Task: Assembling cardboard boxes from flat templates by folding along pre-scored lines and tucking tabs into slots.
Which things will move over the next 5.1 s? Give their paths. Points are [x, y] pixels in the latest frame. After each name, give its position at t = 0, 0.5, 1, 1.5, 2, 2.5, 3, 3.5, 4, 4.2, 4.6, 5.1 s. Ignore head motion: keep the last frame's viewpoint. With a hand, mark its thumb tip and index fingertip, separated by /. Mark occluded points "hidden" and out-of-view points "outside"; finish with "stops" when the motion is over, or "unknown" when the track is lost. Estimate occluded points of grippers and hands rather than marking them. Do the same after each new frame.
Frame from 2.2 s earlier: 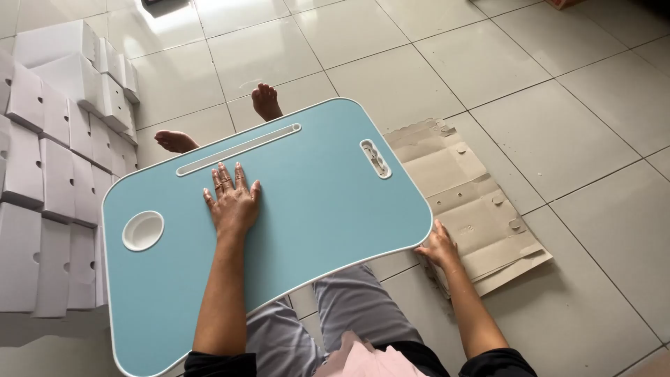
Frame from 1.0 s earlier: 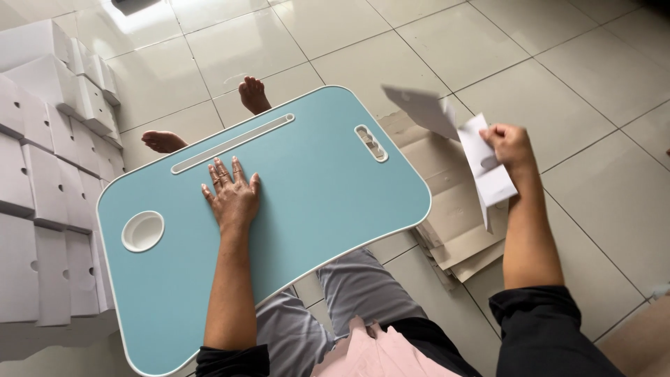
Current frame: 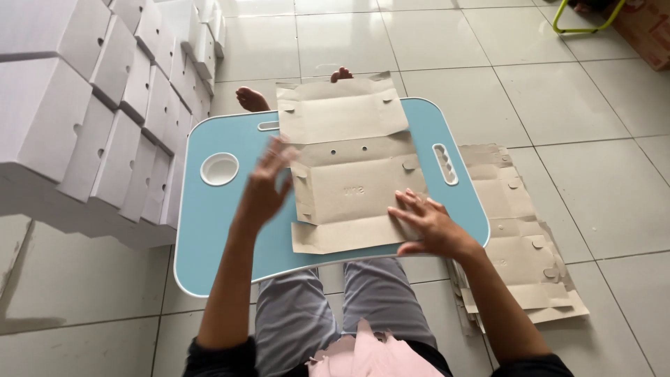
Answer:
white and brown cardboard box template: [349, 159] [339, 164] [336, 166] [335, 177] [337, 179] [340, 179] [341, 162] [334, 162] [339, 168] stops
left hand: [289, 176]/[297, 150] [298, 238]/[303, 235] [332, 243]/[342, 228] [300, 261]/[314, 242] [297, 281]/[306, 244] [287, 234]/[288, 221] [351, 183]/[352, 154] [359, 188]/[356, 164] [352, 185]/[347, 160] [335, 169]/[331, 147] [323, 159]/[318, 139] [300, 155]/[294, 136]
right hand: [395, 255]/[388, 210] [397, 230]/[392, 229] [379, 205]/[380, 197] [398, 252]/[384, 232] [403, 265]/[394, 230] [417, 213]/[414, 204] [398, 151]/[407, 132] [337, 118]/[340, 103] [346, 130]/[355, 135] [345, 136]/[352, 136] [318, 150]/[320, 138] [356, 147]/[366, 128]

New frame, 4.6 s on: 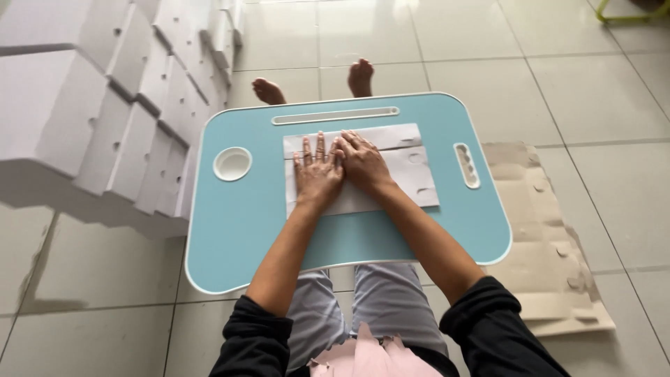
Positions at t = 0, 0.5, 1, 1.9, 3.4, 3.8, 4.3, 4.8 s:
white and brown cardboard box template: [359, 171] [354, 171] [356, 167] [366, 166] [353, 185] [353, 184] stops
left hand: [340, 161]/[335, 141] [316, 157]/[310, 136] [345, 159]/[342, 137] [340, 160]/[331, 145] [320, 261]/[316, 260] [306, 268]/[289, 241] [301, 268]/[303, 248] [306, 254]/[311, 255]
right hand: [335, 152]/[337, 139] [375, 149]/[386, 130] [375, 144]/[379, 125] [392, 157]/[402, 145] [372, 263]/[372, 233] [426, 247]/[433, 218] [431, 251]/[434, 219] [450, 249]/[445, 251]

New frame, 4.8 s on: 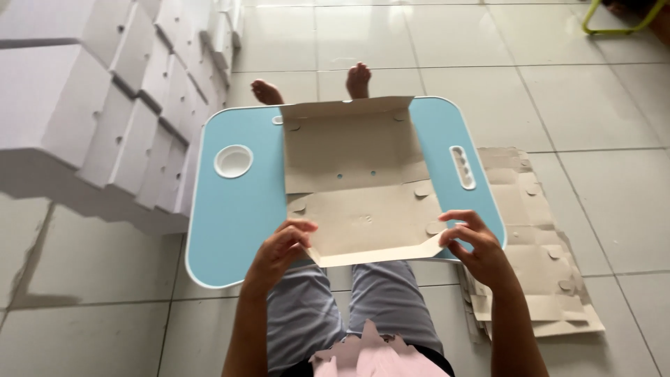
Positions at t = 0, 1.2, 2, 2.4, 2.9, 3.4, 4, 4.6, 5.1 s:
white and brown cardboard box template: [356, 181] [353, 169] [347, 168] [342, 169] [340, 169] [342, 166] [345, 166] [355, 175] [344, 182]
left hand: [305, 245]/[310, 246] [379, 297]/[391, 248] [386, 292]/[394, 245] [268, 211]/[281, 180] [290, 199]/[284, 179] [275, 162]/[262, 150] [366, 185]/[363, 160] [369, 197]/[369, 175] [266, 133]/[263, 121]
right hand: [445, 243]/[440, 244] [452, 199]/[450, 182] [399, 158]/[386, 150] [372, 182]/[371, 164] [371, 180]/[370, 162] [369, 178]/[368, 160] [367, 179]/[364, 165] [384, 119]/[379, 107] [358, 141]/[361, 132]

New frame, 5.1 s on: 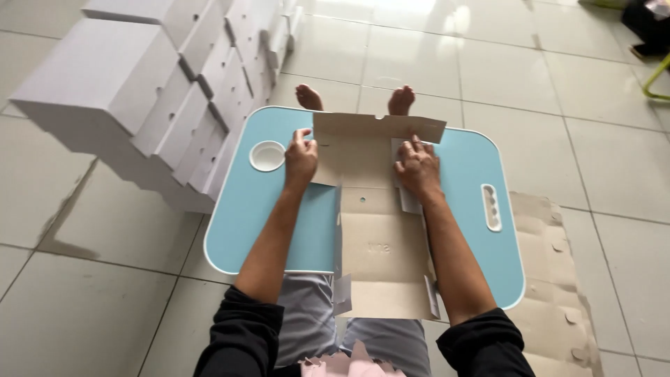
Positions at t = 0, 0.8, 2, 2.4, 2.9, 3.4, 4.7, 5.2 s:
white and brown cardboard box template: [377, 201] [379, 203] [372, 203] [368, 203] [376, 179] [382, 180] [378, 187] [380, 181]
left hand: [310, 141]/[309, 130] [352, 160]/[326, 126] [365, 147]/[351, 126] [340, 136]/[335, 115] [362, 199]/[352, 176] [369, 200]/[357, 175] [352, 263]/[344, 244] [332, 225]/[333, 227]
right hand: [398, 163]/[402, 154] [406, 140]/[435, 109] [429, 154]/[413, 147] [382, 214]/[400, 185] [383, 184]/[402, 161] [392, 274]/[406, 240] [399, 278]/[408, 258] [420, 229]/[421, 235]

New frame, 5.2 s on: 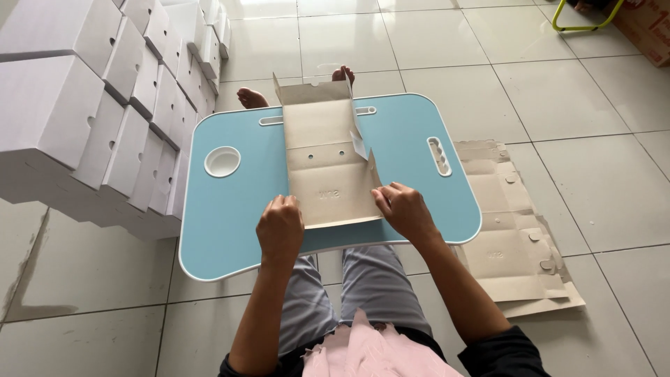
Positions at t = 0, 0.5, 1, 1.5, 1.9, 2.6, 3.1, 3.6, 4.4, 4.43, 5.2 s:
white and brown cardboard box template: [327, 157] [322, 154] [315, 149] [309, 150] [318, 153] [334, 153] [340, 148] [336, 152] [330, 150] [331, 149] [335, 143]
left hand: [291, 209]/[292, 211] [378, 219]/[367, 200] [358, 206]/[354, 190] [353, 205]/[349, 192] [361, 207]/[368, 194] [308, 202]/[305, 186] [324, 200]/[315, 182] [316, 195]/[302, 183] [357, 126]/[348, 125] [361, 126]/[350, 125] [366, 144]/[370, 140]
right hand: [373, 193]/[376, 200] [373, 186]/[376, 199] [369, 192]/[367, 185] [362, 187]/[363, 176] [372, 182]/[365, 183] [311, 228]/[314, 208] [340, 208]/[336, 197] [324, 217]/[319, 207] [382, 148]/[384, 161] [382, 147]/[383, 160] [376, 141]/[377, 149]

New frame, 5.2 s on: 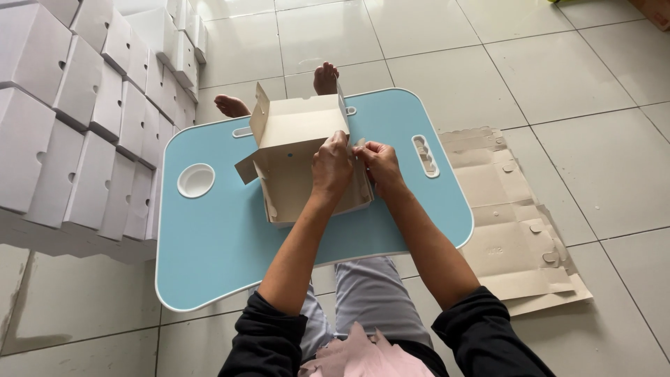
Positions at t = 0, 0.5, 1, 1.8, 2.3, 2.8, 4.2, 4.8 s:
white and brown cardboard box template: [309, 155] [306, 155] [313, 150] [301, 156] [305, 165] [311, 166] [313, 169] [317, 165]
left hand: [342, 154]/[345, 150] [350, 155]/[351, 151] [338, 169]/[341, 153] [247, 180]/[239, 172] [251, 185]/[250, 179] [262, 180]/[252, 175] [266, 177]/[262, 169] [262, 181]/[251, 171]
right hand: [354, 148]/[356, 156] [352, 147]/[355, 158] [359, 146]/[363, 145] [249, 149]/[241, 151] [278, 147]/[268, 157] [282, 181]/[272, 165] [272, 179]/[264, 172] [282, 178]/[272, 173]

